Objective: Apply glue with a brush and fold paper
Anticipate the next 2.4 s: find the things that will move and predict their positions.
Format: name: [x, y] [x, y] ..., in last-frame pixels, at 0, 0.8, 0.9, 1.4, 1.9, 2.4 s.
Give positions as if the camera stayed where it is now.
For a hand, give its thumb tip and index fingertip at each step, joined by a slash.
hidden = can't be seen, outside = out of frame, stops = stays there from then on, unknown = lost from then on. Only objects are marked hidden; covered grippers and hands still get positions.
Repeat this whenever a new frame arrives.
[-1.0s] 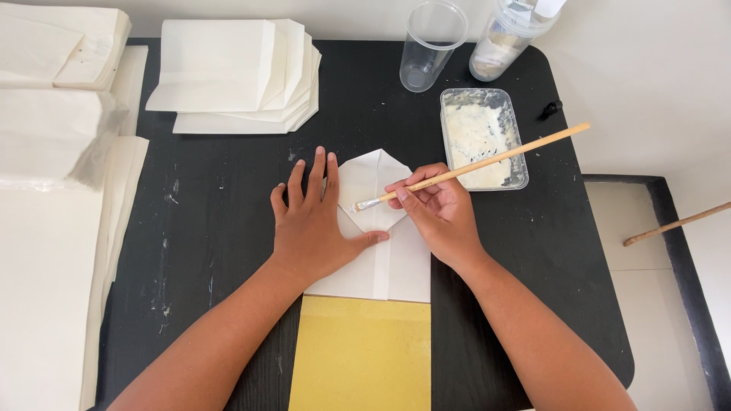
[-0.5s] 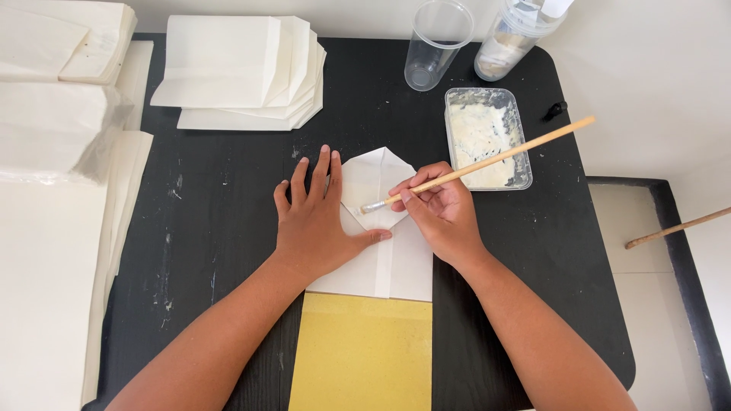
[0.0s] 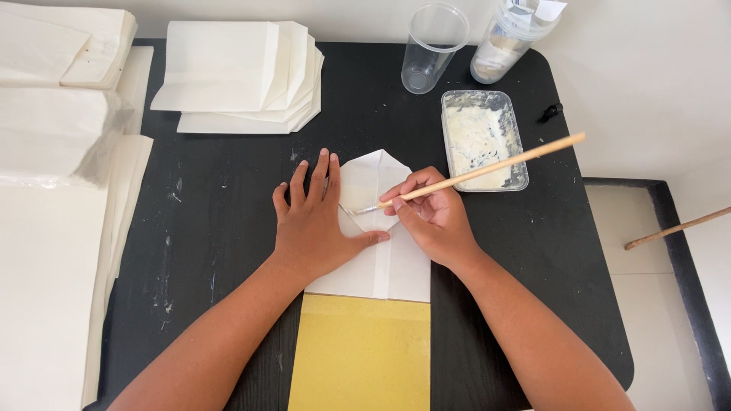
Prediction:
long wooden-handled glue brush: [469, 176] [478, 173] [477, 182] [478, 182] [484, 179] [497, 184]
left hand: [388, 234]/[335, 159] [385, 237]/[336, 162] [385, 237]/[336, 162] [384, 239]/[336, 164] [384, 239]/[334, 163] [385, 250]/[335, 164]
right hand: [393, 201]/[405, 194] [399, 209]/[412, 202] [395, 206]/[406, 202] [399, 215]/[408, 208] [404, 213]/[413, 205] [410, 214]/[418, 206]

